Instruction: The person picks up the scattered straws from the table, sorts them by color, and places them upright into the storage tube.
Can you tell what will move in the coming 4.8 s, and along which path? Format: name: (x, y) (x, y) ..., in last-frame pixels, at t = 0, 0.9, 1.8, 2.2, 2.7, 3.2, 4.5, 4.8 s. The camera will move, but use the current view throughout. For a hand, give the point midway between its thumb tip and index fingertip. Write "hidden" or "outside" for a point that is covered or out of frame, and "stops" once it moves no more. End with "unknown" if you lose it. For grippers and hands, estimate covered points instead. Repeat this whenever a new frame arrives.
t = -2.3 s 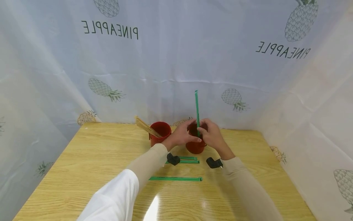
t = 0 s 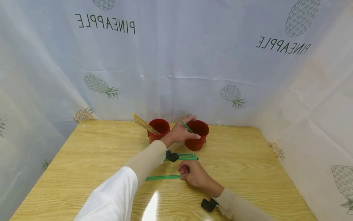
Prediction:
green straw: (172, 177) (196, 159) (199, 112) (192, 115) (189, 127) stops
green straw: (180, 159) (180, 159) (180, 159) (180, 159) (180, 159) (180, 159) (176, 164) (173, 168)
right hand: (179, 177) (202, 167) (198, 122) (193, 124) (194, 127) (195, 142) (181, 163) (184, 169)

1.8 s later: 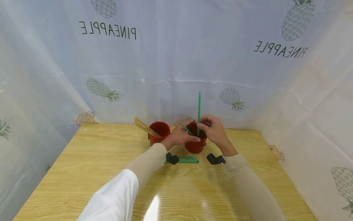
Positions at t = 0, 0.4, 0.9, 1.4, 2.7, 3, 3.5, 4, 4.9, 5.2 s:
green straw: (199, 115) (192, 117) (189, 130) stops
green straw: (180, 162) (180, 162) (180, 162) (180, 162) (177, 166) (174, 170) (184, 167) (202, 119) (187, 122) (190, 129)
right hand: (198, 124) (193, 127) (194, 130) (195, 144) (181, 165) (184, 171) (192, 170) (200, 127) (193, 130) (196, 129)

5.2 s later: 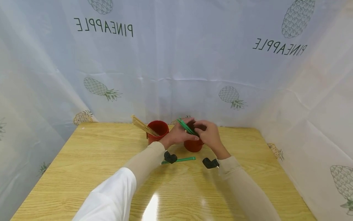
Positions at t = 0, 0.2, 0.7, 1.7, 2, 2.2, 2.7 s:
green straw: (179, 160) (179, 160) (179, 160) (173, 167) (173, 171) (178, 170) (196, 138)
right hand: (194, 128) (195, 129) (189, 145) (182, 169) (189, 174) (194, 174) (200, 155)

